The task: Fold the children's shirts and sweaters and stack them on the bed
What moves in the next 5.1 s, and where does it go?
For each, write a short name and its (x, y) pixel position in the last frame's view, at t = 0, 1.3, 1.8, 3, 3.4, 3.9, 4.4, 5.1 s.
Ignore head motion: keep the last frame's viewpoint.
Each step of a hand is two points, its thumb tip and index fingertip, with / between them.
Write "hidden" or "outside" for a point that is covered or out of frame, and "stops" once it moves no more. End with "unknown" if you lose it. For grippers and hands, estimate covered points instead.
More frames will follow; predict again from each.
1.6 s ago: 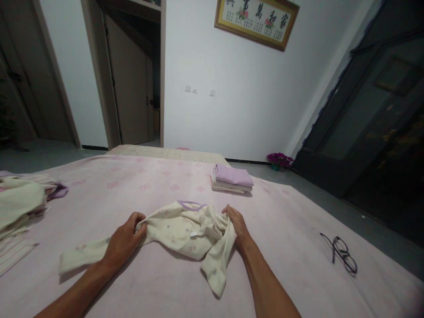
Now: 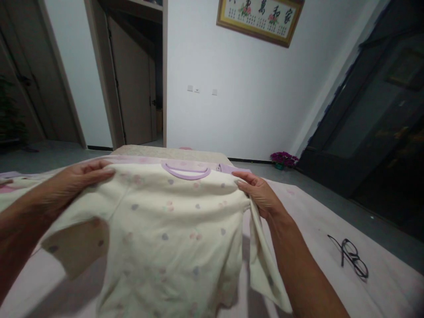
cream patterned children's shirt with purple collar: (174, 238) hidden (177, 247) (175, 244) stops
left hand: (115, 170)/(114, 174) (173, 215)/(174, 204) (173, 216)/(175, 204) (157, 198)/(160, 199) (116, 210)/(114, 211) (102, 193)/(103, 186) (144, 204)/(146, 199) (85, 215)/(88, 217)

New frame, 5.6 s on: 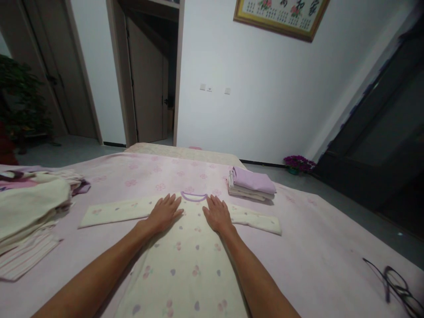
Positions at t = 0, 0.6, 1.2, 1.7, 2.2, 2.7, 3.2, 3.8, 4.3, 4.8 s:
cream patterned children's shirt with purple collar: (185, 250) (185, 250) (185, 250) (185, 250) (185, 250) (192, 255) stops
left hand: (180, 211)/(180, 199) (191, 241)/(191, 222) outside/(197, 291) (177, 249)/(187, 234) (182, 225)/(182, 211) stops
right hand: (205, 208)/(208, 197) (199, 223)/(202, 210) (195, 296)/(192, 255) (226, 225)/(224, 214) (253, 223)/(256, 214) (279, 227)/(282, 232) (281, 223)/(278, 222) (265, 224)/(265, 213) (245, 224)/(246, 213) (234, 218)/(233, 209)

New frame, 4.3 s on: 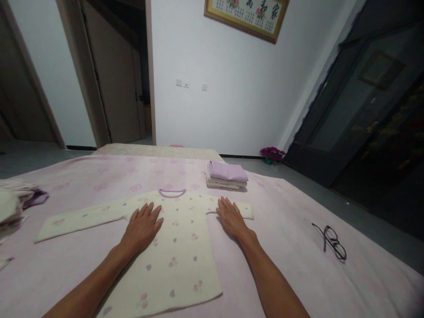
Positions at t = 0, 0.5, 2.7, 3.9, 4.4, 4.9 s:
cream patterned children's shirt with purple collar: (169, 247) (169, 247) (167, 245) (159, 249) (172, 243) (176, 244)
left hand: (160, 219)/(160, 207) (161, 219)/(161, 207) (63, 216)/(58, 219) (108, 279)/(95, 286) (143, 270)/(146, 265) (149, 219)/(150, 215)
right hand: (220, 210)/(222, 200) (210, 207)/(210, 199) (199, 202)/(201, 195) (175, 199)/(172, 198) (186, 180)/(186, 184) (190, 180)/(187, 180)

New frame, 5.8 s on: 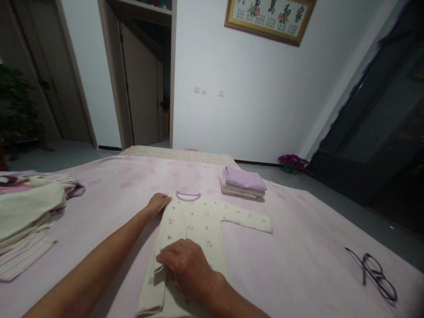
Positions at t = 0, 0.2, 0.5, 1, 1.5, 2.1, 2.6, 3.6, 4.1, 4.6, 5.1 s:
cream patterned children's shirt with purple collar: (193, 237) (192, 237) (191, 238) (193, 243) (193, 243) (193, 243) (195, 247) (184, 247) (179, 250) (182, 238) (182, 236)
left hand: (176, 196)/(171, 203) (171, 199)/(168, 200) (171, 197)/(170, 192) (180, 206)/(175, 195) (188, 222)/(186, 208) (188, 265)/(191, 239) (186, 251)/(190, 234) (168, 191)/(171, 191) (172, 186)/(174, 189) (195, 249)/(205, 241) (197, 262)/(208, 251)
right hand: (165, 271)/(159, 266) (162, 277)/(163, 275) (152, 287)/(159, 282) (146, 305)/(150, 260) outside (248, 213)/(247, 205) (263, 213)/(263, 212) (220, 233)/(216, 217) (196, 254)/(193, 234) (198, 206)/(194, 204) (204, 204)/(201, 199)

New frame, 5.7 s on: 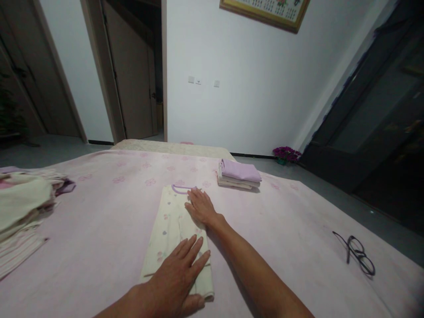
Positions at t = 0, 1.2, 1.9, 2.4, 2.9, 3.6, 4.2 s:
cream patterned children's shirt with purple collar: (179, 230) (179, 237) (178, 236) (179, 236) (179, 239) (181, 214) (182, 213)
left hand: (200, 305)/(210, 255) (156, 288)/(156, 301) (151, 260)/(159, 260) (145, 252)/(157, 251) (150, 249)/(157, 247) (155, 224)/(154, 232) (154, 218)/(155, 207)
right hand: (188, 204)/(189, 192) (201, 280)/(187, 270) (197, 259)/(193, 258) (206, 249)/(198, 250) (206, 248)/(195, 241) (205, 222)/(199, 220) (210, 216)/(207, 206)

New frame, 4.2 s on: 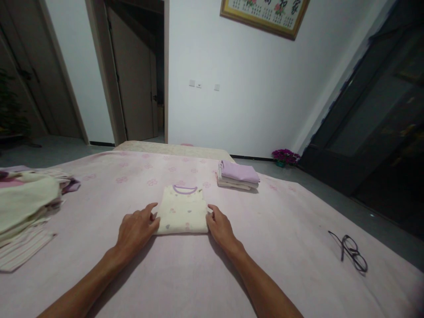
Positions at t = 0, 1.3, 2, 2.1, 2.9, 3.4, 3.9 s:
left hand: (157, 216)/(157, 205) (177, 221)/(178, 207) (154, 231)/(167, 216) (154, 228)/(166, 218) (158, 204)/(161, 206) (170, 201)/(171, 190) (167, 220)/(175, 204)
right hand: (210, 215)/(207, 206) (198, 197)/(201, 191) (208, 231)/(194, 214) (208, 229)/(195, 215) (202, 202)/(198, 204) (198, 200)/(200, 189) (194, 205)/(195, 196)

